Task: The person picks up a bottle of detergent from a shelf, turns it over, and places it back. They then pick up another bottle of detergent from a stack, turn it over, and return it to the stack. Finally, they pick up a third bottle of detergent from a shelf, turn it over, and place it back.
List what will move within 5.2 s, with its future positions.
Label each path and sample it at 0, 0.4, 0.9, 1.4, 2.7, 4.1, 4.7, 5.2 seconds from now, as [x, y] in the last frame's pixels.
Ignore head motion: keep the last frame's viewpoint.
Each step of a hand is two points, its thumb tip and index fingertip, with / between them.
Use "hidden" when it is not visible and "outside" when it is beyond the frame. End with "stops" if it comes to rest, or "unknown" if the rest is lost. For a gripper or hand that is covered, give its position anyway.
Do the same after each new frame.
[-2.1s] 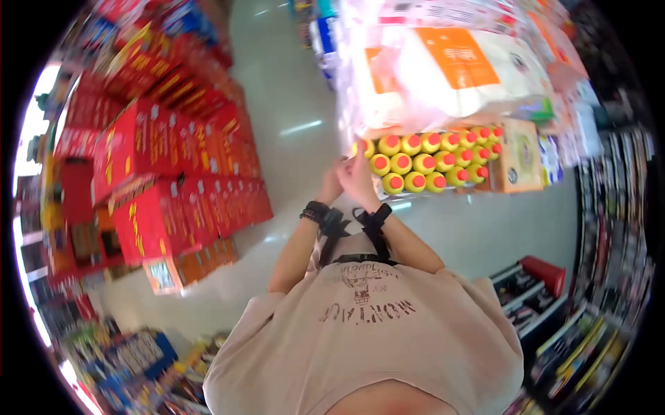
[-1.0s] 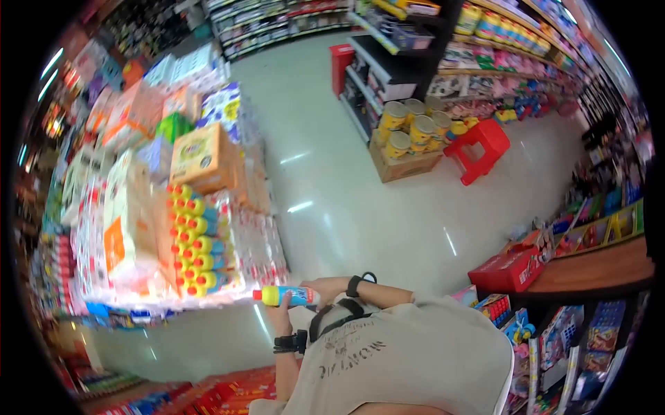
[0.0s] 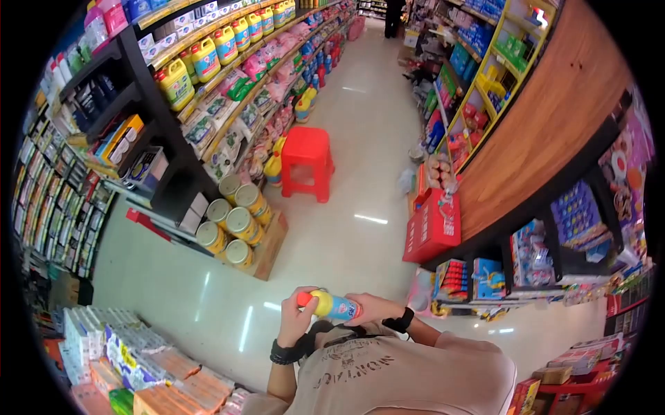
yellow detergent bottle with red cap and blue label: [330, 306] [341, 239] [368, 155] [378, 99] [339, 38] [335, 15] [325, 5] [313, 3]
left hand: [316, 298]/[315, 289] [335, 229]/[338, 218] [374, 141]/[375, 134] [382, 92]/[382, 89] [342, 30]/[340, 27] [337, 10]/[333, 9] [329, 4]/[325, 2] [318, 2]/outside
right hand: [347, 326]/[342, 309] [348, 264]/[344, 244] [365, 173]/[362, 164] [370, 107]/[369, 104] [339, 47]/[336, 46] [342, 21]/[341, 20] [330, 8]/[329, 5] [315, 5]/[313, 2]

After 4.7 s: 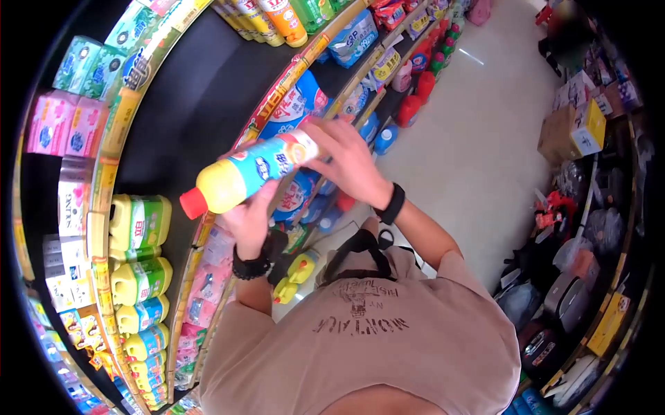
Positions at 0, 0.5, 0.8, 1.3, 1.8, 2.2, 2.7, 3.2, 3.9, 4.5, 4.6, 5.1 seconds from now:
yellow detergent bottle with red cap and blue label: [255, 169] [230, 83] [220, 54] hidden hidden hidden [220, 40] [220, 40] hidden hidden hidden hidden
left hand: [274, 180]/[242, 152] [246, 78]/[219, 68] [227, 48]/[220, 45] [213, 43]/[206, 46] [208, 72]/[208, 71] [234, 92]/[235, 79] [347, 282]/[341, 276] [359, 349]/[355, 347] [320, 406]/[318, 404] outside outside outside
right hand: [307, 165]/[305, 126] [249, 86]/[237, 59] [236, 71]/[242, 54] [220, 49]/[216, 38] [223, 54]/[220, 42] [259, 92]/[241, 87] [317, 281]/[317, 285] [322, 352]/[324, 352] [299, 409]/[302, 408] outside outside outside

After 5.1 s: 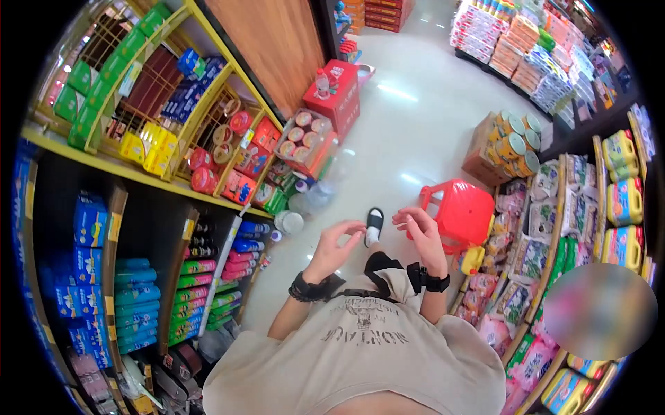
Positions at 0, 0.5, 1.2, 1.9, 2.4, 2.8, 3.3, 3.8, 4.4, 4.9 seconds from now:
left hand: [360, 234]/[364, 226] [369, 110]/[369, 103] [407, 21]/[409, 19] outside outside outside outside outside outside outside
right hand: [408, 217]/[400, 212] [403, 98]/[396, 100] [429, 24]/[424, 23] [457, 2]/[454, 1] outside outside outside outside outside outside

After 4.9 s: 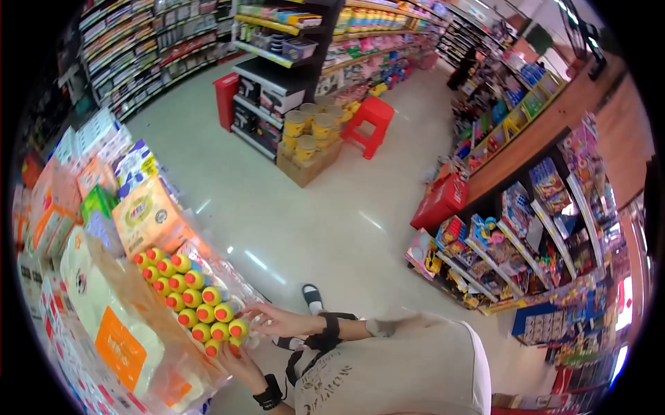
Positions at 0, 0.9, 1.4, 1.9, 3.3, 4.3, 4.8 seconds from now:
yellow detergent bottle with red cap and blue label: [238, 330] [312, 350] [358, 280] [395, 235] [422, 108] [440, 84] [449, 87]
left hand: [239, 348]/[225, 342] [324, 348]/[315, 344] [405, 259]/[400, 249] [449, 213]/[431, 189] [425, 76]/[426, 80] [435, 62]/[435, 67] [446, 66]/[446, 72]
right hand: [256, 329]/[242, 311] [319, 322]/[304, 317] [391, 254]/[375, 259] [427, 219]/[418, 219] [454, 105]/[447, 103] [462, 80]/[456, 79] [467, 82]/[464, 83]

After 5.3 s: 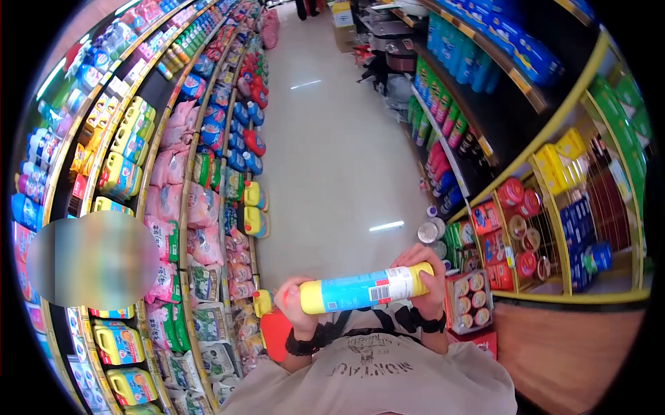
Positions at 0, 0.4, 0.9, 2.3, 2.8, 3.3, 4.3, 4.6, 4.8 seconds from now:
yellow detergent bottle with red cap and blue label: [359, 289] [311, 178] [267, 94] [237, 44] [216, 48] [197, 48] [172, 60] hidden hidden
left hand: [289, 287]/[311, 283] [264, 190]/[280, 190] [233, 107]/[248, 111] [233, 47]/[227, 52] [217, 47]/[209, 56] [200, 51]/[193, 55] [173, 61]/[170, 65] [171, 72]/[168, 74] [175, 76]/[172, 78]
right hand: [421, 275]/[407, 268] [355, 170]/[350, 164] [304, 87]/[305, 91] [255, 37]/[254, 43] [233, 48]/[229, 49] [208, 47]/[206, 49] [176, 64]/[174, 63] stops

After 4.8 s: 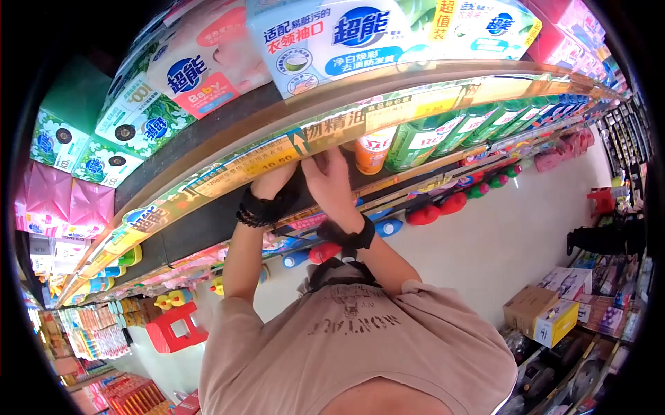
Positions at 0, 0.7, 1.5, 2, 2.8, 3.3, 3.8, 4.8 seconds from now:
left hand: [301, 146]/[299, 132] [290, 131]/[284, 110] [310, 289]/[305, 277] [274, 359]/[269, 351] outside outside outside/[183, 414] outside
right hand: [303, 158]/[315, 124] [294, 143]/[301, 125] [311, 262]/[298, 256] [270, 360]/[265, 358] [231, 412]/[232, 412] [181, 409]/[183, 411] [177, 413]/[178, 414] [148, 414]/[141, 413]

